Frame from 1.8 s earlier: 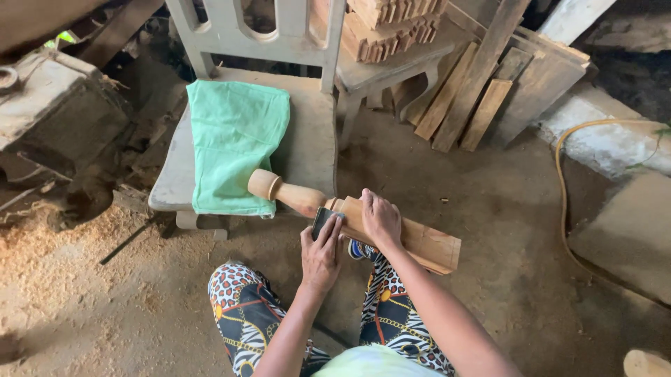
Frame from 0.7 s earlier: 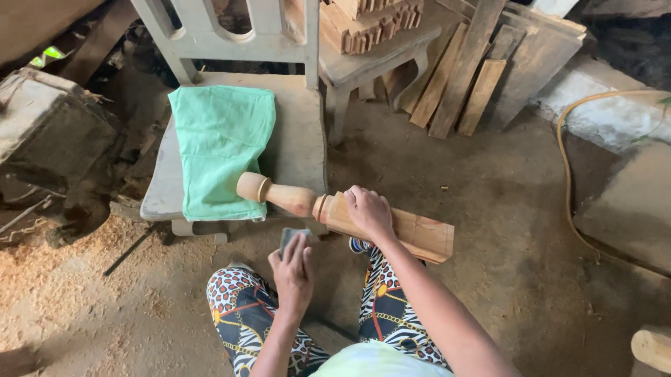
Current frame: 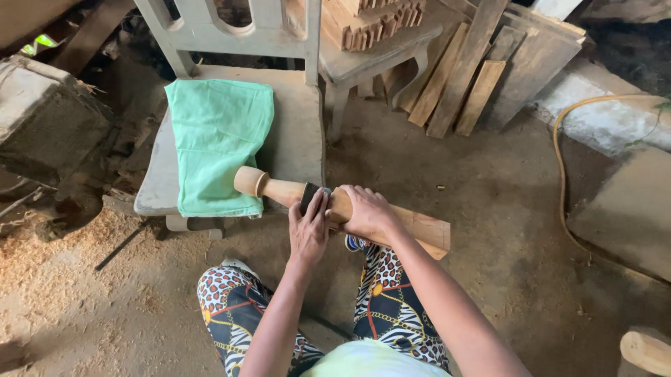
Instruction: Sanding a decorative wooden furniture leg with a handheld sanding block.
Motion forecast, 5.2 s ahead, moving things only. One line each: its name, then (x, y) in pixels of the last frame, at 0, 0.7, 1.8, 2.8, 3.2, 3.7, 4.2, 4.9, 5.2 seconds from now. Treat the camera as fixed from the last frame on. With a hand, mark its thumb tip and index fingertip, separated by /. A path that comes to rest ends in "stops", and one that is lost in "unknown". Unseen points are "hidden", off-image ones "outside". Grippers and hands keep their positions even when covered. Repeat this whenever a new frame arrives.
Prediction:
dark sanding block: (313, 198) (311, 209) (315, 204) (317, 206) (319, 207) (314, 217) (314, 201) (310, 210) (309, 208)
left hand: (332, 210)/(328, 193) (330, 220)/(325, 204) (332, 216)/(330, 200) (332, 218)/(329, 201) (334, 218)/(330, 201) (331, 227)/(328, 212) (330, 213)/(329, 197) (327, 225)/(325, 207) (324, 224)/(324, 203)

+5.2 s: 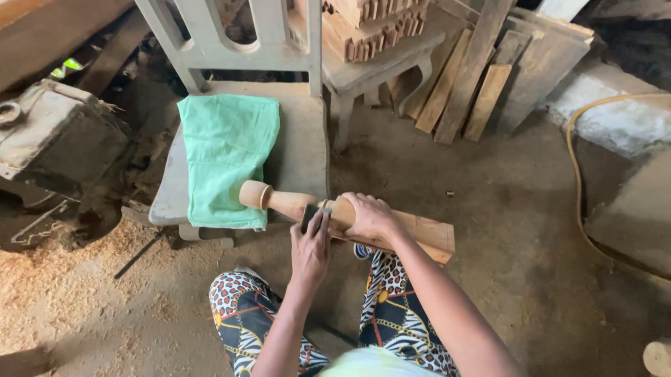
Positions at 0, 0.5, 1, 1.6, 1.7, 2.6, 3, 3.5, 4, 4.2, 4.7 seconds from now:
turned wooden furniture leg: (345, 217) (345, 218) (346, 216) (346, 215) (347, 216) (347, 216) (345, 216) (343, 221) (342, 222) (342, 222) (340, 230)
dark sanding block: (313, 217) (315, 218) (312, 224) (311, 210) (313, 209) (310, 219) (308, 216) (306, 215) (307, 208) (309, 201) (302, 207)
left hand: (328, 232)/(328, 212) (333, 230)/(328, 212) (331, 235)/(326, 220) (330, 217)/(327, 203) (330, 217)/(327, 203) (324, 234)/(326, 218) (321, 234)/(324, 217) (321, 233)/(324, 213) (319, 224)/(322, 209) (319, 222)/(322, 207) (312, 228)/(319, 213)
right hand: (343, 235)/(344, 197) (344, 237)/(345, 197) (344, 234)/(345, 196) (342, 234)/(343, 196) (344, 236)/(344, 197) (344, 237)/(345, 200) (342, 237)/(343, 200) (340, 240)/(341, 200) (338, 241)/(340, 202) (340, 240)/(339, 202) (341, 242)/(333, 206)

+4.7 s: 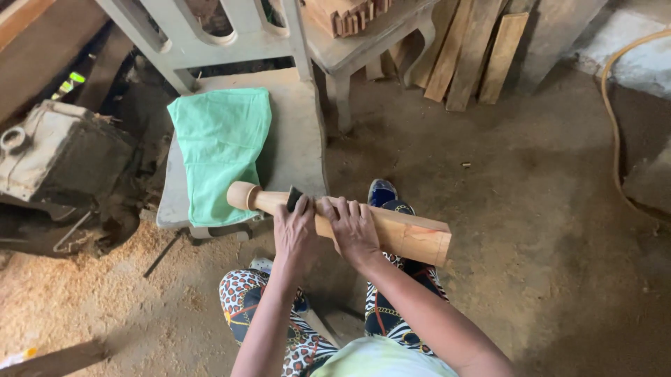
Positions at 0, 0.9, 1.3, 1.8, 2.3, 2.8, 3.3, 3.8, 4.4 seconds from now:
turned wooden furniture leg: (338, 219) (336, 217) (337, 215) (338, 207) (340, 206) (345, 203) (347, 196) (347, 189) (348, 185)
dark sanding block: (296, 199) (297, 192) (297, 197) (298, 198) (301, 198) (305, 199) (305, 212) (309, 180) (286, 226)
left hand: (308, 219)/(314, 203) (310, 212)/(312, 201) (308, 217)/(310, 199) (315, 210)/(315, 193) (317, 209)/(317, 192) (321, 212)/(324, 193) (320, 223)/(318, 205) (323, 190)/(322, 174) (302, 235)/(297, 219)
right hand: (341, 230)/(327, 195) (343, 227)/(324, 194) (340, 226)/(326, 192) (345, 226)/(334, 186) (339, 226)/(339, 184) (341, 224)/(344, 181) (343, 216)/(345, 179) (341, 207)/(340, 179) (343, 199)/(341, 168)

